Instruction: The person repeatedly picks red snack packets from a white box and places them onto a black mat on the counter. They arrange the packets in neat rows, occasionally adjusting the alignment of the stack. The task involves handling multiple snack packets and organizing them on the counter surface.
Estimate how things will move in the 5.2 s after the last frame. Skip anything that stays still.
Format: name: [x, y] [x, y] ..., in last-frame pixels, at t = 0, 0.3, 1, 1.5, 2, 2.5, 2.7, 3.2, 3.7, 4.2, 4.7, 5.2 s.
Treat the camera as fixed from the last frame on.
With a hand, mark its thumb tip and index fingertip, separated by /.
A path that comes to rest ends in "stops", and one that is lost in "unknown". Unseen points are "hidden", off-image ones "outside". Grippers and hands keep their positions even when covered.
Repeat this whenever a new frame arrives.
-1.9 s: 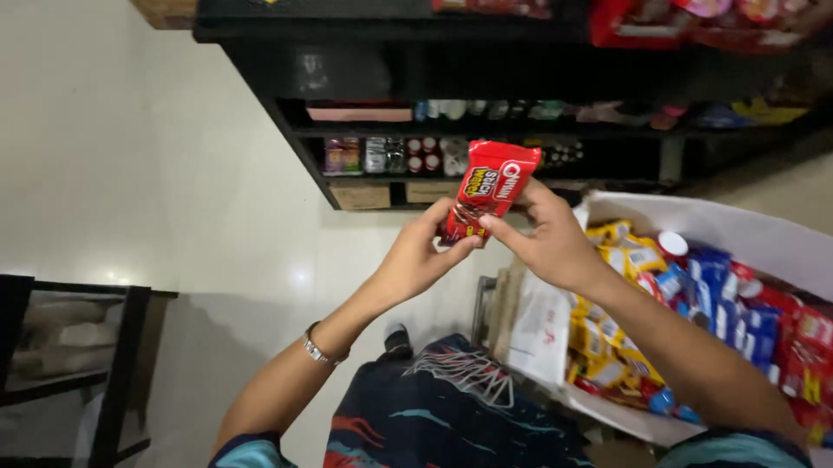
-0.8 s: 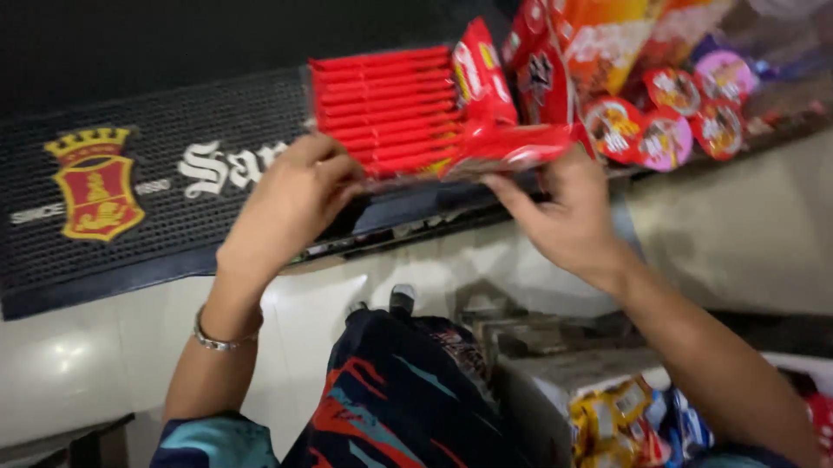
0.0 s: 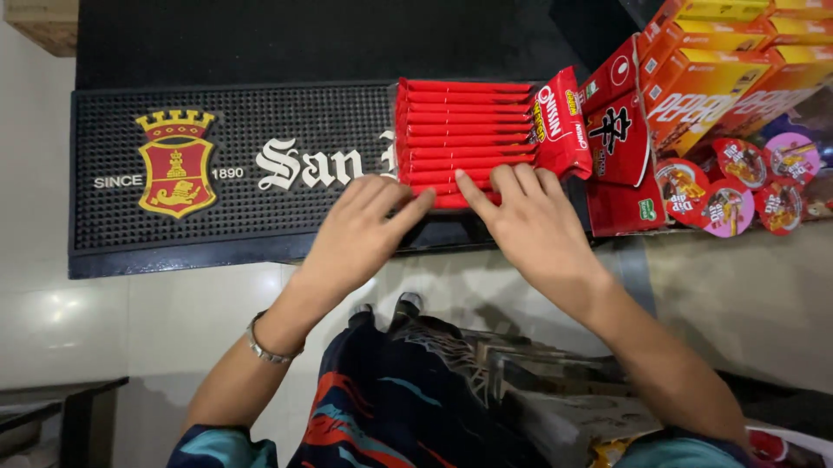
red Nissin wafer packet: [456, 200] [463, 205] [510, 187] stops
red Nissin wafer packet: hidden hidden hidden hidden hidden hidden hidden hidden hidden [748, 374] [774, 409] [603, 399]
left hand: [401, 224]/[429, 194] [398, 223]/[407, 204] [459, 171]/[454, 112] [456, 172]/[449, 117] [448, 179]/[439, 114] [509, 296]/[522, 281] [506, 348]/[526, 335] outside [728, 363]/[756, 329] [690, 335]/[699, 314] [731, 379]/[739, 361] [556, 384]/[559, 364]
right hand: [500, 218]/[460, 171] [494, 229]/[469, 191] [481, 176]/[493, 113] [473, 165]/[485, 112] [473, 164]/[482, 117] [539, 341]/[534, 311] [523, 377]/[525, 348] outside/[565, 466] [700, 445]/[726, 418] [712, 418]/[725, 384] [779, 416]/[800, 389] [617, 415]/[618, 374]

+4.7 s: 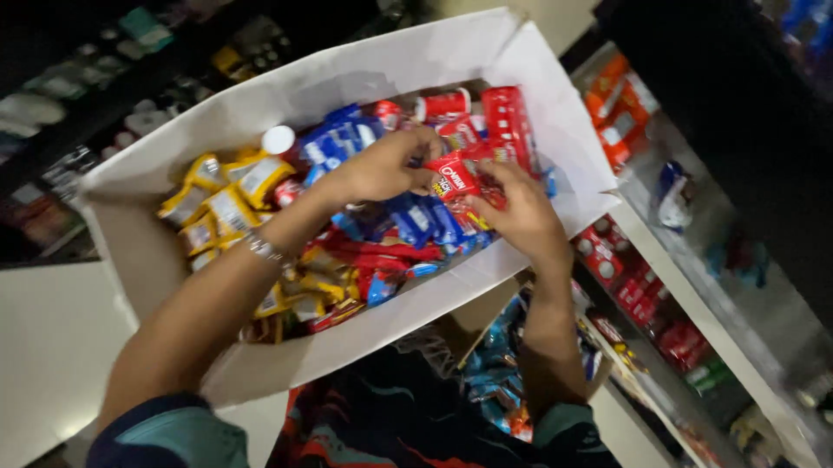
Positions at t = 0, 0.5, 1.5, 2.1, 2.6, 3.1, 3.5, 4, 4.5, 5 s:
red Nissin wafer packet: [463, 190] [252, 223] outside outside outside outside outside outside hidden hidden
left hand: [438, 181]/[441, 164] [249, 236]/[247, 217] outside [34, 202]/[22, 155] outside [27, 174]/outside [52, 174]/[14, 130] [76, 146]/[6, 81] [69, 217]/[21, 166] [109, 312]/[116, 282]
right hand: [473, 195]/[486, 168] [297, 237]/[289, 202] outside [76, 128]/[38, 92] [102, 157]/[67, 130] [94, 189]/[48, 130] [86, 176]/[46, 92] [107, 168]/[56, 89] [69, 168]/[39, 140] [146, 322]/[137, 294]

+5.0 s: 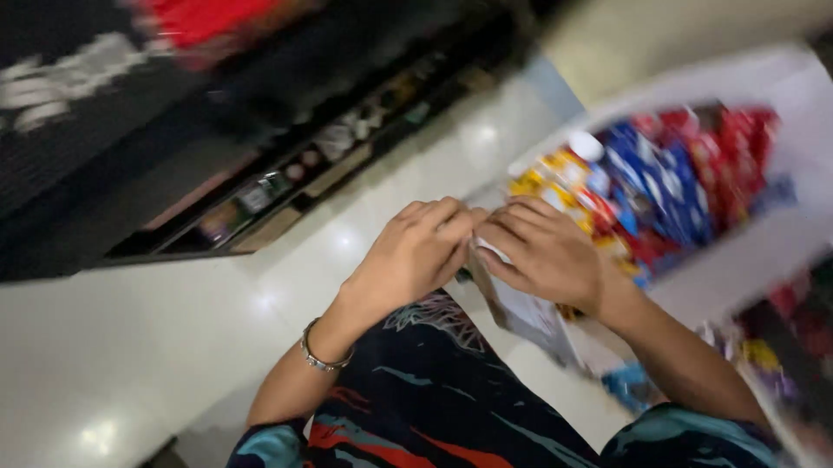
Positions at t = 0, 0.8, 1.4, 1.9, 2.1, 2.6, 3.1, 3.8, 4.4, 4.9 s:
red Nissin wafer packet: hidden hidden hidden [702, 164] [658, 174] [460, 221] [367, 122] [355, 29] [383, 43] [379, 58]
red Nissin wafer packet: hidden hidden hidden [758, 197] [671, 216] [523, 203] [455, 41] [399, 6] [422, 17] [420, 28]
left hand: [468, 243]/[486, 214] [609, 228]/[616, 203] [662, 174]/[653, 139] [688, 189]/[671, 147] [634, 212]/[618, 152] [434, 204]/[390, 149] [332, 103]/[296, 59] [360, 38]/outside [405, 138]/[359, 35] [403, 134]/[346, 36]
right hand: [482, 257]/[481, 231] [674, 250]/[685, 229] [724, 202]/[724, 172] [692, 207]/[713, 151] [641, 215]/[650, 161] [527, 218]/[523, 175] [464, 39]/outside [412, 74]/[400, 27] [435, 93]/[426, 51] [443, 87]/[417, 35]

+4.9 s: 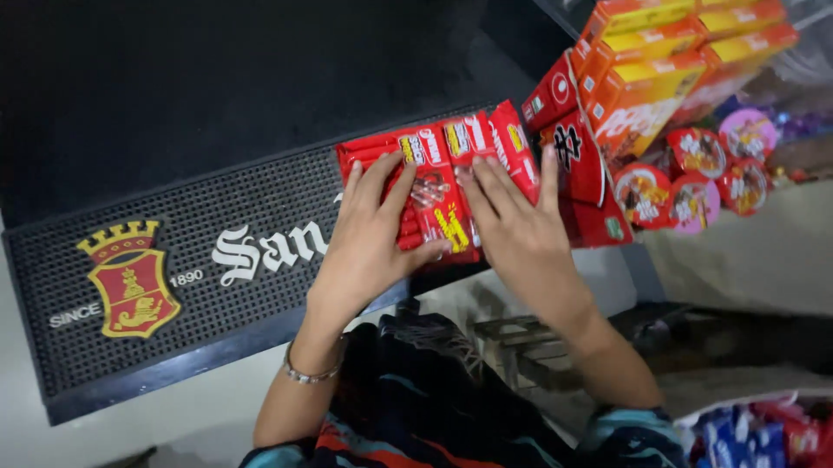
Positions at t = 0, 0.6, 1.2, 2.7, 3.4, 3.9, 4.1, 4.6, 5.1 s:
red Nissin wafer packet: [435, 195] outside stops
red Nissin wafer packet: [474, 177] outside stops
red Nissin wafer packet: hidden hidden hidden outside outside outside outside [751, 431] [729, 375]
left hand: [442, 250]/[410, 165] [451, 367]/[464, 340] outside outside outside outside outside [710, 461]/[697, 443] [687, 437]/[676, 415]
right hand: [485, 214]/[470, 170] [470, 384]/[476, 370] outside outside outside outside outside [773, 433]/[769, 379] [758, 374]/[785, 285]

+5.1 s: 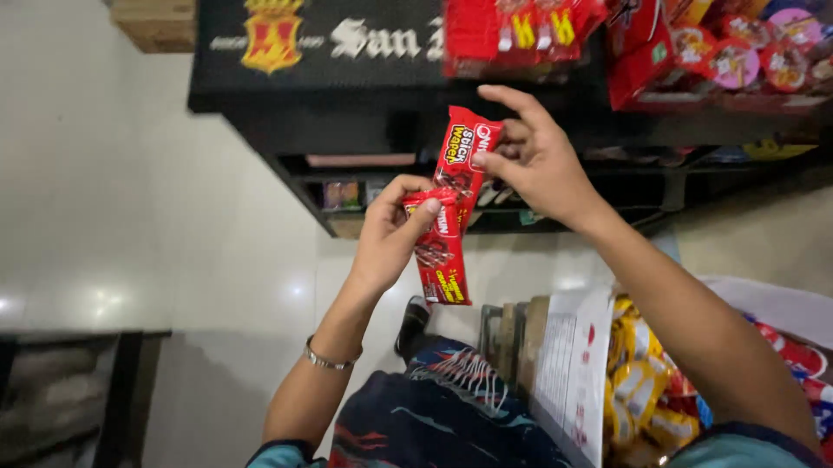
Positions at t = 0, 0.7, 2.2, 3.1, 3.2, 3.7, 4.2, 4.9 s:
red Nissin wafer packet: [439, 247] [444, 238] [554, 171] [524, 189] [509, 183] stops
red Nissin wafer packet: [462, 164] [485, 145] [434, 189] stops
left hand: [434, 209]/[434, 198] [453, 188]/[449, 181] [536, 216]/[535, 173] [523, 270]/[529, 208] [515, 278]/[525, 226] [461, 407]/[468, 397] outside outside
right hand: [477, 163]/[485, 91] [498, 112]/[505, 79] [551, 192]/[567, 166] [551, 213]/[568, 180] [542, 220]/[560, 197] [477, 425]/[495, 428] outside outside

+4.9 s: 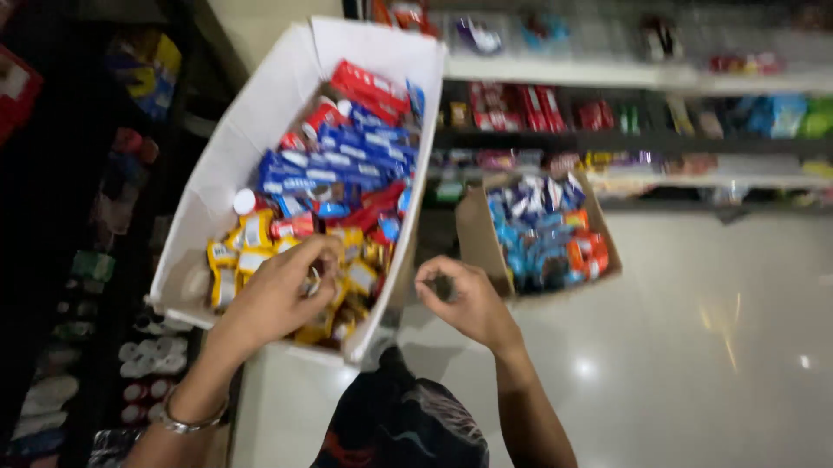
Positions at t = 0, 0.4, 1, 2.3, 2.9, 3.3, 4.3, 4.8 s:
red Nissin wafer packet: [364, 99] [364, 99] [407, 100] [292, 274] [190, 287] [158, 265] [200, 268] [223, 261]
left hand: [335, 285]/[336, 253] [337, 166]/[335, 109] [379, 98]/[360, 79] [259, 270]/[229, 230] [126, 322]/[87, 294] [112, 312]/[72, 277] [179, 270]/[121, 250] [242, 278]/[152, 239]
right hand: [417, 289]/[421, 280] [399, 125]/[400, 118] [401, 50]/[372, 47] [305, 244]/[250, 249] [222, 295]/[151, 308] [207, 276]/[134, 282] [217, 280]/[183, 244] [221, 217]/[174, 193]

